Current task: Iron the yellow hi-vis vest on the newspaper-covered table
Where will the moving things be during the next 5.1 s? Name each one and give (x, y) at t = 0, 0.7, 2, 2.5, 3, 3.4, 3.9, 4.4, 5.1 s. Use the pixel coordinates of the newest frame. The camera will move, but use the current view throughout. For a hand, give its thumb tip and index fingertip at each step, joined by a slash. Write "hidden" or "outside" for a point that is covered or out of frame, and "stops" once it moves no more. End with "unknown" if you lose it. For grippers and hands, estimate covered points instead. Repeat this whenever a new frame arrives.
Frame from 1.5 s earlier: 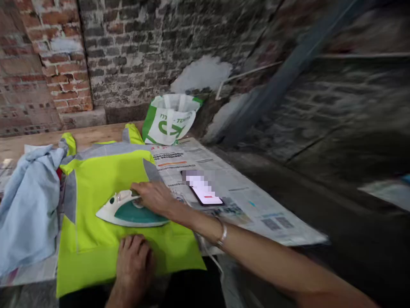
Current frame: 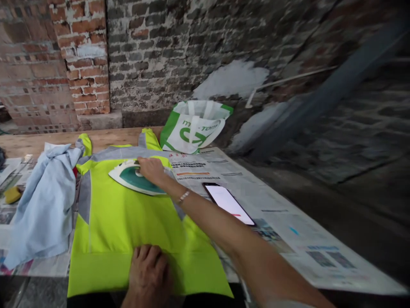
white and teal iron: (138, 178) (144, 224) (143, 220) (138, 163) (143, 186) (136, 209) (120, 165) (135, 212) (118, 170)
left hand: (161, 263)/(167, 264) (156, 257)/(166, 259) (156, 258)/(167, 252) unknown
right hand: (137, 168)/(138, 164) (149, 209)/(146, 205) (150, 207)/(146, 204) (140, 155)/(138, 150) (144, 177)/(142, 173) (140, 194)/(137, 192) (122, 154)/(122, 155) (136, 201)/(135, 198) (119, 159)/(119, 158)

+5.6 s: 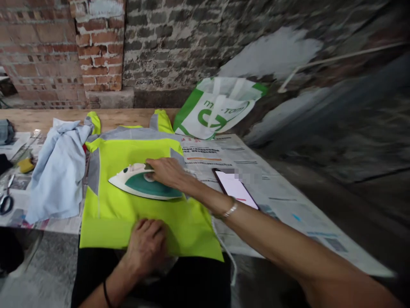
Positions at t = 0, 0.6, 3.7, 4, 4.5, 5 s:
white and teal iron: (145, 182) (138, 204) (151, 181) (153, 192) (144, 144) (145, 168)
left hand: (161, 238)/(167, 235) (125, 236)/(130, 232) (147, 225)/(152, 227) (147, 225)/(153, 228) unknown
right hand: (148, 173)/(148, 169) (143, 190)/(138, 188) (155, 171)/(152, 167) (160, 178)/(155, 176) (145, 135)/(145, 131) (147, 159)/(146, 156)

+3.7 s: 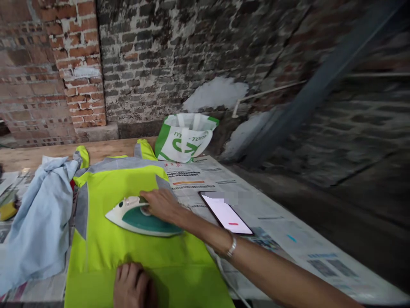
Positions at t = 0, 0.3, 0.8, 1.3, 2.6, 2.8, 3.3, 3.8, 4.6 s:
white and teal iron: (143, 218) (146, 231) (132, 177) (136, 203) (124, 188) (134, 221) (138, 196) (138, 168) (144, 223)
right hand: (145, 206)/(142, 202) (150, 214)/(145, 212) (133, 168)/(132, 164) (136, 193)/(135, 190) (123, 181)/(122, 177) (137, 209)/(134, 206) (139, 186)/(137, 182) (139, 163)/(137, 156) (147, 209)/(143, 204)

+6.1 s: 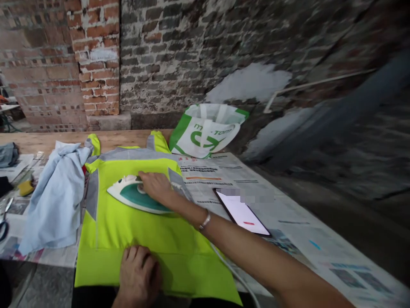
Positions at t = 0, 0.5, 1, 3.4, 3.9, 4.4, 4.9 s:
white and teal iron: (141, 196) (131, 168) (143, 225) (151, 192) (150, 212) (142, 162) (148, 185)
left hand: (152, 261)/(157, 263) (153, 260)/(158, 263) (151, 259)/(155, 263) (200, 285)/(198, 276) (203, 289)/(200, 281) unknown
right hand: (141, 181)/(141, 179) (132, 159)/(132, 157) (148, 211)/(146, 207) (152, 183)/(151, 180) (155, 198)/(151, 194) (145, 154)/(144, 150) (150, 176)/(148, 173)

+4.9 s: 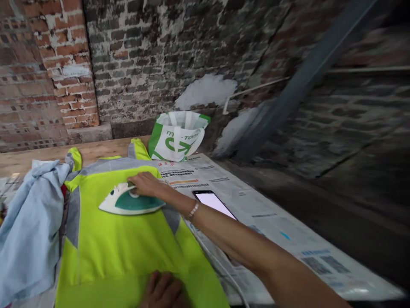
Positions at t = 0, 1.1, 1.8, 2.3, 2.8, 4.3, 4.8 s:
white and teal iron: (131, 200) (123, 175) (135, 225) (132, 173) (142, 255) (129, 256) (130, 180)
right hand: (131, 190)/(130, 187) (125, 163)/(124, 163) (136, 208)/(131, 204) (133, 167)/(131, 161) (147, 236)/(142, 231) (135, 237)/(130, 235) (130, 172)/(128, 168)

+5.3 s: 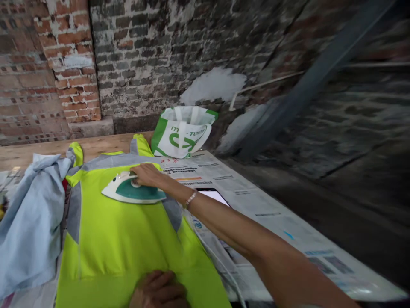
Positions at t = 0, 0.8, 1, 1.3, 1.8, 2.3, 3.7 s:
white and teal iron: (133, 189) (127, 187) (124, 172) (127, 183) (135, 248) (114, 182) (133, 166)
left hand: outside/(186, 306) outside outside outside outside outside outside/(189, 303)
right hand: (134, 181)/(132, 176) (127, 176)/(127, 173) (125, 163)/(125, 159) (127, 175)/(127, 170) (139, 230)/(134, 224) (115, 168)/(114, 168) (134, 159)/(131, 153)

